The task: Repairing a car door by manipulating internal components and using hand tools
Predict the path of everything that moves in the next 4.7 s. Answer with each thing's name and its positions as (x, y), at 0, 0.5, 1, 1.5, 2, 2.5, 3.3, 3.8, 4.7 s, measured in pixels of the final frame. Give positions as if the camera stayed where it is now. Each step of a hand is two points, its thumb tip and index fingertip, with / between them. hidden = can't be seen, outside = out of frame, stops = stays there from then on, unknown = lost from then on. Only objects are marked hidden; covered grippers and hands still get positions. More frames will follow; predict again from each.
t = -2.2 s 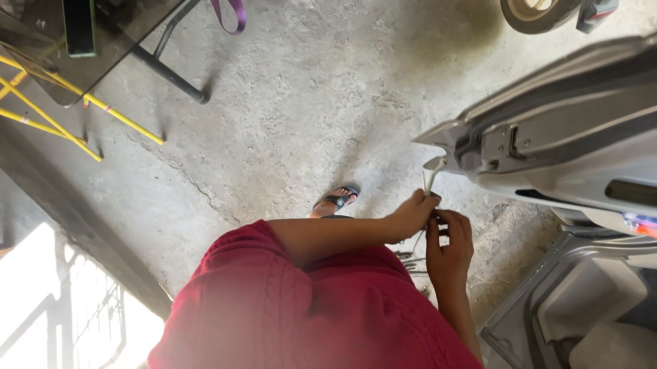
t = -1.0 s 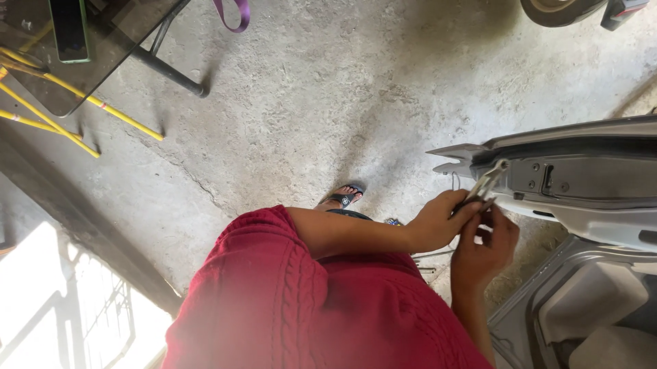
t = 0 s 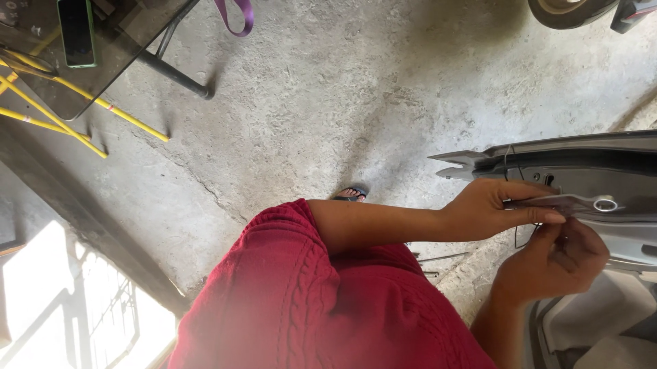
silver offset ring wrench: (554, 202) (562, 179) (557, 165) (554, 176) (512, 244) (608, 258) outside (505, 243) (475, 211)
circuit tester probe with black wire: (549, 208) (586, 196) (578, 178) (588, 180) (596, 150) (594, 132) (648, 83) (641, 106) (632, 97)
gray car door: (611, 184) (611, 184) (611, 184) (611, 184) (611, 184) (611, 184) outside outside outside
left hand: (551, 221)/(566, 203) (583, 209)/(587, 195) (576, 182)/(574, 178) (593, 186)/(586, 182) (595, 165)/(600, 153) (618, 142)/(629, 130) outside outside outside
right hand: (561, 214)/(569, 222) (551, 224)/(543, 225) (537, 214)/(555, 209) (524, 227)/(558, 209) (505, 265)/(507, 246) (599, 270)/(580, 253) outside (500, 244)/(496, 237) (476, 216)/(480, 205)

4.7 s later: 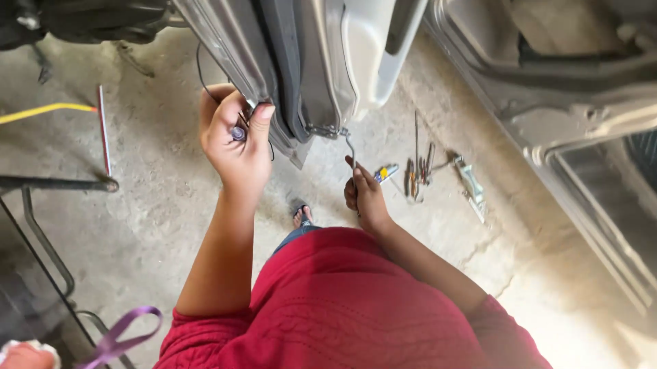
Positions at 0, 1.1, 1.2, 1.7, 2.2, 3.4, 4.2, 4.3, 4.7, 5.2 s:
silver offset ring wrench: (354, 169) (354, 177) (361, 169) (353, 167) (347, 165) (357, 140) (360, 142) (357, 140) (369, 190) (373, 186)
circuit tester probe with black wire: (239, 131) (239, 133) (239, 135) (240, 137) (240, 135) (246, 138) (243, 137) (240, 138) (230, 182) (324, 215)
gray car door: (308, 62) (316, 47) (315, 46) (309, 42) (304, 45) (317, 46) (305, 46) (274, 28) stops
left hand: (267, 104)/(256, 96) (272, 111)/(254, 94) (271, 113)/(252, 97) (271, 115)/(254, 101) (266, 112)/(250, 101) (269, 117)/(258, 102) (268, 119)/(255, 102) (267, 128)/(250, 104) (236, 163)/(246, 174) (337, 213)/(334, 210)
right hand: (358, 172)/(350, 161) (356, 182)/(376, 160) (357, 180)/(372, 156) (354, 173)/(350, 159) (348, 167)/(336, 156) (346, 131)/(342, 137) (343, 137)/(349, 130) (347, 135)/(347, 133) (364, 189)/(361, 182) (375, 183)/(368, 179)

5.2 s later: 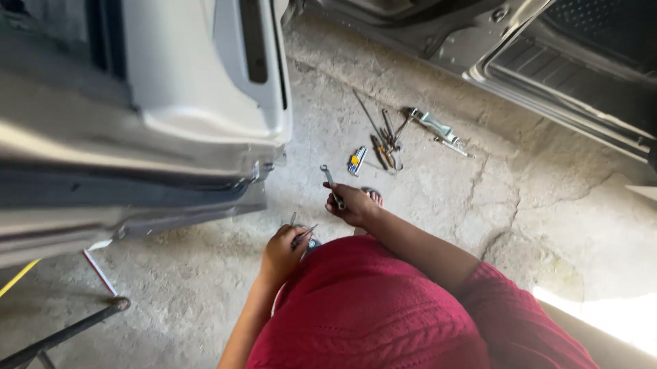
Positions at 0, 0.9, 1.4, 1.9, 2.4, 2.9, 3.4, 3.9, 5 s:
silver offset ring wrench: (333, 187) (467, 14) outside hidden hidden hidden hidden hidden hidden
circuit tester probe with black wire: (298, 240) (376, 152) (362, 162) (335, 180) (287, 201) (276, 195) (277, 200) (285, 197) (289, 196)
gray car door: (154, 113) (154, 113) (154, 113) (154, 113) (157, 140) (167, 133) (161, 130) (157, 139) (149, 139)
left hand: (307, 232)/(304, 230) (389, 150)/(386, 150) (373, 156)/(371, 157) (344, 171)/(341, 187) (294, 196)/(290, 207) (285, 190)/(278, 200) (287, 197)/(280, 207) (293, 193)/(289, 205) (296, 191)/(295, 201)
right hand: (333, 182)/(327, 182) (473, 21)/(463, 19) (417, 34)/(404, 43) (360, 140)/(349, 140) (272, 159)/(274, 156) (270, 148)/(276, 171) (274, 147)/(279, 168) (271, 160)/(278, 156) (270, 152)/(274, 149)

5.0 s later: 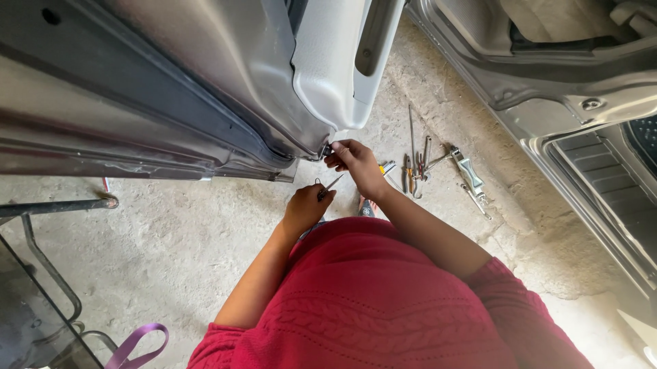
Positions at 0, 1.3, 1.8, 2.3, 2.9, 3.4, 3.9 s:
circuit tester probe with black wire: (323, 193) (318, 186) (318, 186) (318, 187) (318, 187) (323, 194) (332, 204)
gray car door: (221, 82) (224, 85) (224, 86) (223, 90) (223, 90) (232, 95) (247, 105)
left hand: (333, 192)/(326, 199) (329, 184)/(323, 190) (328, 184)/(323, 189) (327, 187)/(322, 191) (327, 186)/(322, 192) (335, 194)/(327, 199) (345, 201)/(336, 209)
right hand: (331, 149)/(333, 146) (327, 151)/(332, 149) (326, 153)/(331, 150) (332, 156)/(334, 146) (329, 166)/(336, 146) (341, 162)/(334, 150) (343, 145)/(329, 169)

